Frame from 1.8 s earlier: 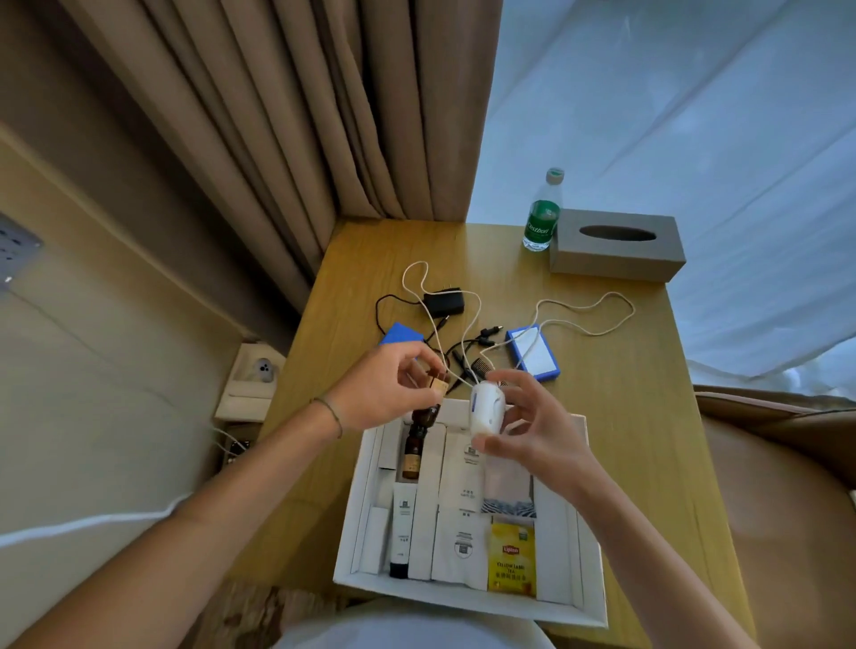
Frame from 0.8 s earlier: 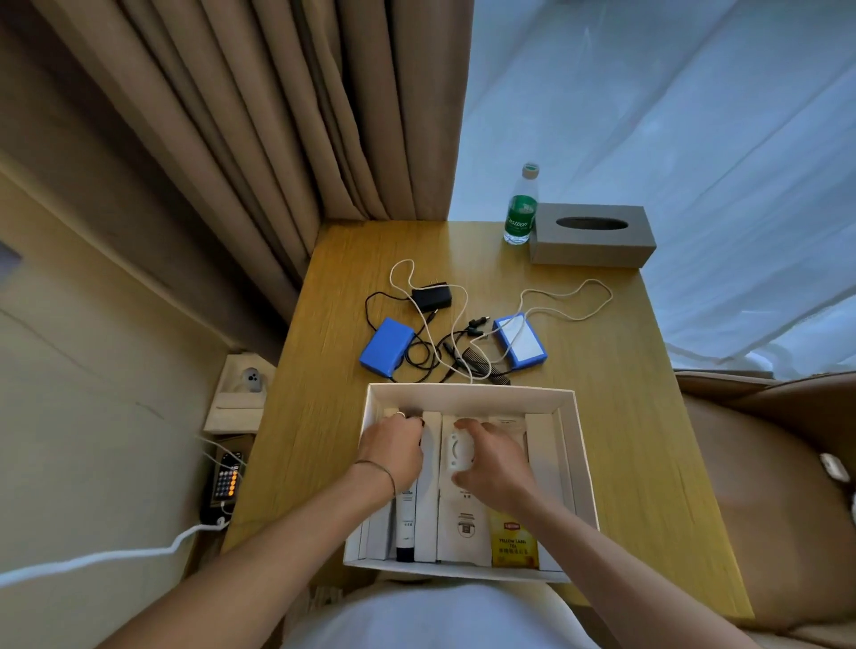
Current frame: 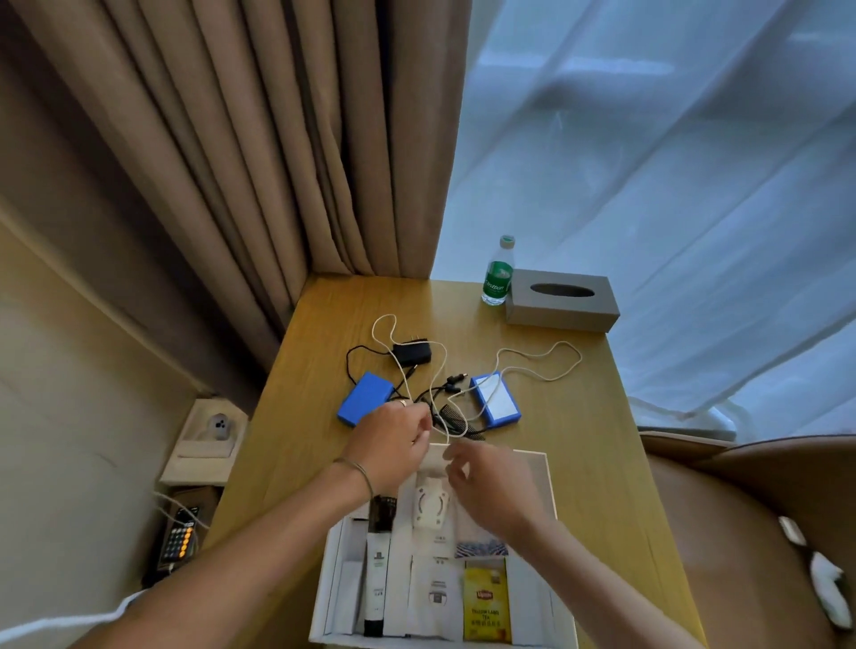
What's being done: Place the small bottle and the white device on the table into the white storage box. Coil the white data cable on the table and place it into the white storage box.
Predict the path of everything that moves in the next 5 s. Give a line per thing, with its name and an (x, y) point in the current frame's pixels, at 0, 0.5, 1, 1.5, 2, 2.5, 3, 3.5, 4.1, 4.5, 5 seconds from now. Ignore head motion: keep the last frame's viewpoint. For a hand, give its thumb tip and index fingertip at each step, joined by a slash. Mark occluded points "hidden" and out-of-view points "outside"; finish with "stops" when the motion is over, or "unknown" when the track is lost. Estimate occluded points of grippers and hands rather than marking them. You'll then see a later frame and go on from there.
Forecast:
white data cable: (451, 399) (451, 399) (474, 392) (470, 364) (461, 332) (403, 234) (341, 269) (389, 347) (337, 351) (384, 382) (351, 334)
left hand: (426, 424)/(427, 427) (445, 396)/(444, 404) (486, 412)/(479, 388) (479, 364)/(477, 377) (470, 325)/(455, 344) (372, 208)/(380, 250) (289, 139)/(323, 186) (430, 375)/(402, 369) (307, 245)/(345, 287) (384, 319)/(376, 372) (365, 310)/(403, 349)
right hand: (452, 459)/(442, 452) (510, 400)/(500, 402) (517, 406)/(505, 404) (518, 389)/(505, 387) (463, 335)/(467, 346) (444, 276)/(436, 309) (367, 300)/(355, 333) (399, 298)/(416, 332) (333, 378)/(342, 413) (388, 372)/(404, 412) (427, 324)/(433, 363)

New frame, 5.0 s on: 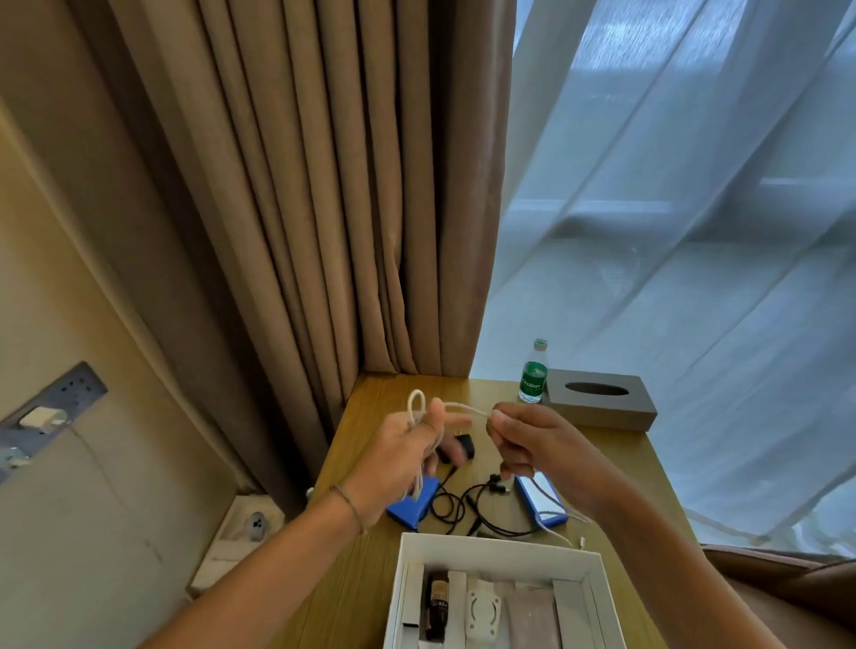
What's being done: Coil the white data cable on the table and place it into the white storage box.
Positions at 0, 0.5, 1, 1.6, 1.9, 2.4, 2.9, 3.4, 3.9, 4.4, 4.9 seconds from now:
white data cable: (428, 422) (401, 434) (419, 439) (432, 459) (446, 453) (415, 458) (441, 512) (463, 545) (499, 628) outside outside
left hand: (441, 402)/(468, 435) (413, 371)/(430, 418) (445, 417)/(459, 465) (426, 398)/(453, 463) (492, 443)/(479, 481) (409, 403)/(445, 434) (439, 442)/(472, 517) (493, 519)/(504, 558) outside/(515, 642) outside outside/(514, 627)
right hand: (488, 414)/(496, 447) (403, 506)/(410, 547) (474, 416)/(479, 444) (448, 435)/(456, 462) (468, 414)/(476, 444) (435, 506)/(431, 511) (449, 481)/(454, 486) (463, 499)/(470, 509) (566, 604)/(547, 597) (590, 642)/(570, 635) (597, 648)/(577, 639)

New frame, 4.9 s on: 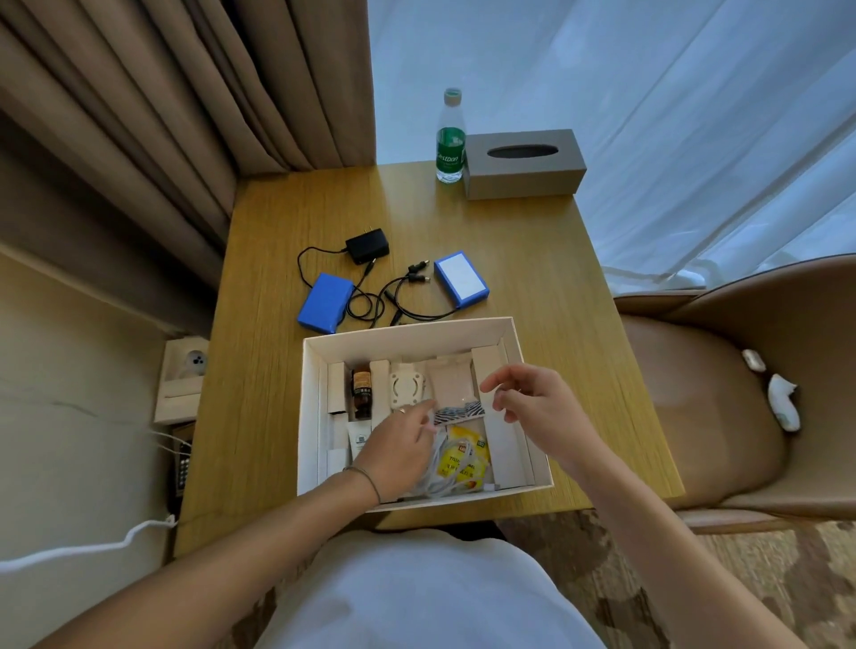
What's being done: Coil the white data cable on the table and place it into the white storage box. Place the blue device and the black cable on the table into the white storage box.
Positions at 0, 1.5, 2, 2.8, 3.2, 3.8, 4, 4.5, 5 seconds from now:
blue device with white label and black cable: (461, 278) (456, 269) (452, 261) (456, 242) (434, 321) (428, 445) (435, 469) (444, 472) (446, 471)
left hand: (430, 416)/(434, 393) (389, 286)/(403, 286) (381, 271)/(395, 270) (432, 253)/(441, 223) (385, 297)/(424, 291) (349, 311)/(364, 313) (379, 343)/(393, 349) (394, 364)/(403, 380) (403, 355)/(412, 355)
right hand: (503, 395)/(483, 393) (455, 281)/(475, 263) (449, 275)/(470, 269) (434, 255)/(469, 218) (442, 297)/(435, 272) (437, 427)/(432, 422) (448, 453)/(438, 442) (454, 452)/(446, 439) (451, 370)/(456, 354)

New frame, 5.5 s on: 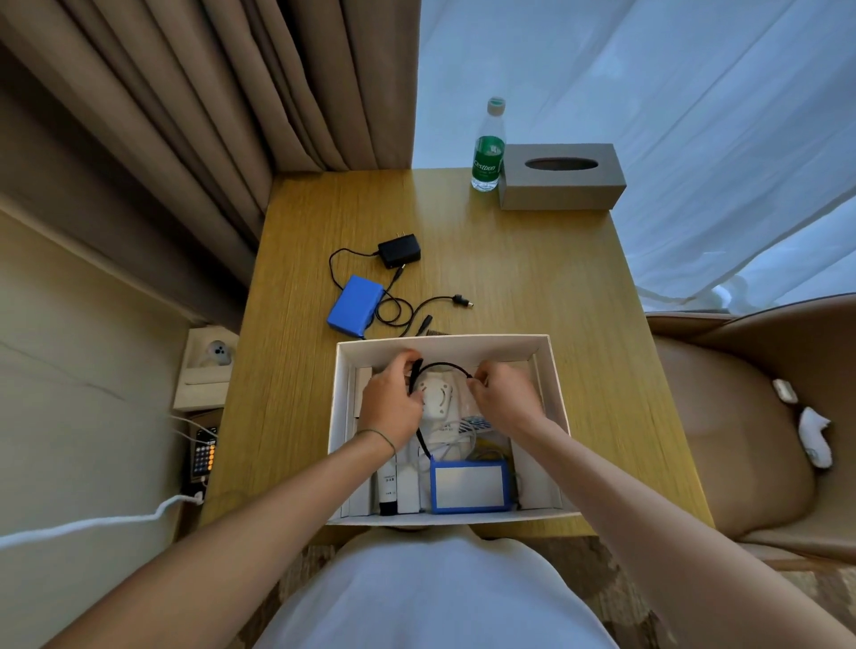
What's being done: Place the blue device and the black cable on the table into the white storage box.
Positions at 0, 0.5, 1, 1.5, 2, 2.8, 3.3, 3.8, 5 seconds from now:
plain blue device with black cable: (356, 305) (356, 305) (356, 305) (356, 305) (359, 301) (359, 278) (335, 271) (379, 330) (392, 466)
left hand: (420, 390)/(419, 353) (432, 395)/(433, 381) (447, 394)/(446, 371) (378, 303)/(392, 293) (341, 300)/(345, 282) (368, 285)/(339, 249) (360, 274)/(344, 238) (383, 324)/(417, 301) (406, 448)/(411, 420)
right hand: (472, 375)/(473, 387) (474, 375)/(484, 380) (478, 373)/(487, 383) (449, 304)/(440, 290) (415, 295)/(404, 290) (410, 304)/(398, 285) (376, 289)/(388, 299) (393, 289)/(415, 304) (452, 432)/(448, 439)

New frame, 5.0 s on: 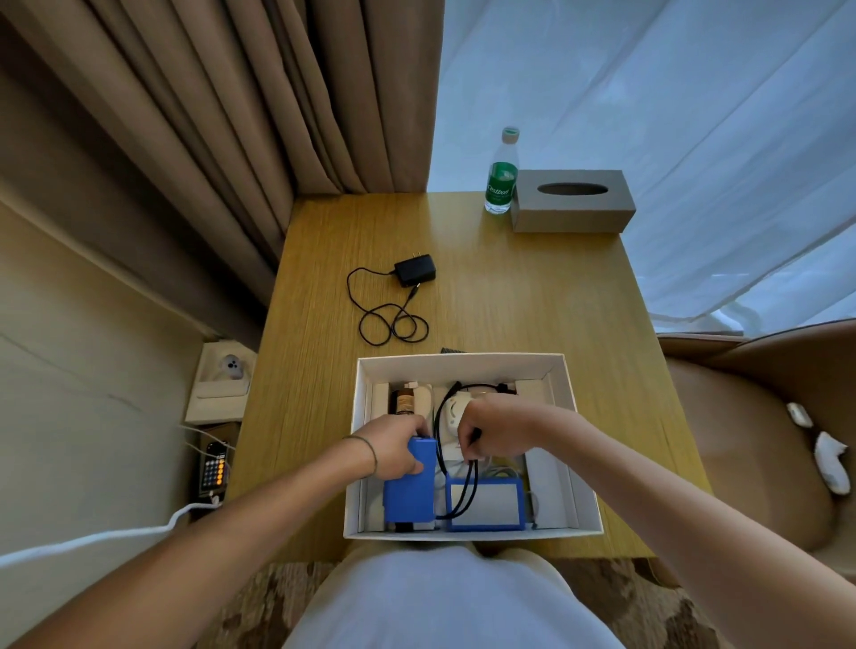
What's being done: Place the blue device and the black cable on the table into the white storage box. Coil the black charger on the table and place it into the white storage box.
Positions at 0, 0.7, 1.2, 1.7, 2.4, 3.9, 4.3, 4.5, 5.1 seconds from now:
plain blue device with black cable: (409, 482) (393, 497) (392, 502) (398, 510) (381, 467) stops
black charger with cord: (415, 270) (415, 270) (415, 270) (415, 270) (415, 270) (408, 266) (437, 230) (408, 256) (415, 290)
left hand: (422, 464)/(427, 436) (403, 467)/(403, 445) (428, 485)/(394, 459) (432, 462)/(407, 441) (412, 324)/(420, 314) (417, 234)/(414, 254) (420, 195)/(444, 208) (413, 189)/(448, 190) (402, 194)/(430, 176)
right hand: (468, 448)/(465, 456) (436, 450)/(431, 454) (427, 443)/(420, 432) (426, 428)/(420, 412) (474, 313)/(454, 309) (451, 267)/(438, 265) (411, 255)/(398, 250) (408, 243)/(398, 216) (408, 274)/(409, 275)

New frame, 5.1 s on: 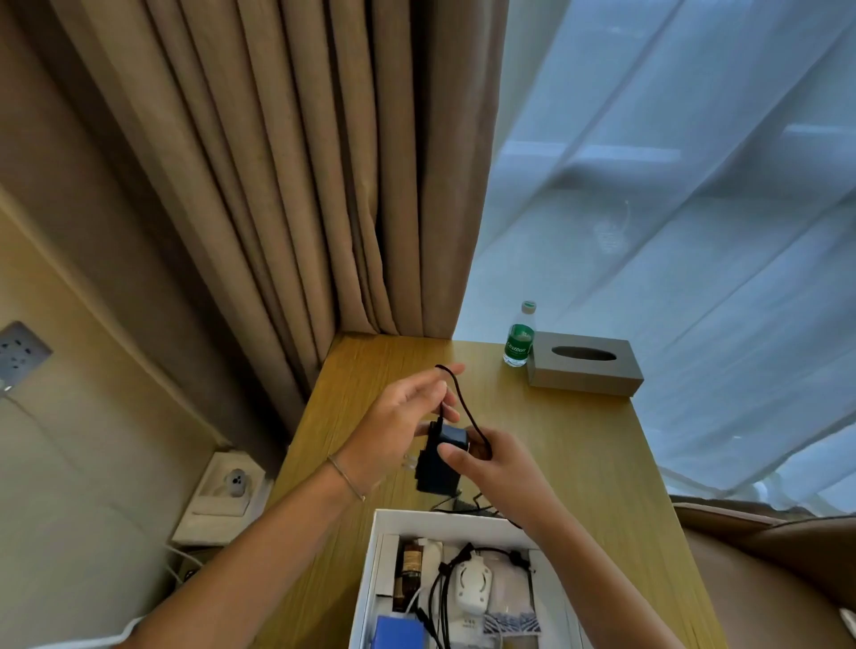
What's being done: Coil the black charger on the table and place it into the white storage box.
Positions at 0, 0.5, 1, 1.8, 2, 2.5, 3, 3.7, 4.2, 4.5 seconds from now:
black charger with cord: (441, 459) (437, 472) (439, 476) (396, 473) (392, 508) (377, 463) (396, 442) (393, 474) (432, 441) (421, 473)
left hand: (440, 382)/(464, 368) (453, 440)/(457, 435) (448, 459)/(465, 420) (403, 481)/(409, 407) (416, 512)/(425, 438) (345, 412)/(384, 407) (357, 406)/(383, 386) (369, 421)/(399, 405) (381, 432)/(403, 429) (425, 441)/(426, 426)
right hand: (437, 445)/(437, 444) (460, 436)/(460, 433) (455, 447)/(450, 474) (426, 469)/(432, 491) (456, 451)/(444, 467) (424, 481)/(406, 470) (407, 496)/(409, 513) (422, 468)/(421, 494) (448, 437)/(426, 450) (425, 454)/(410, 473)

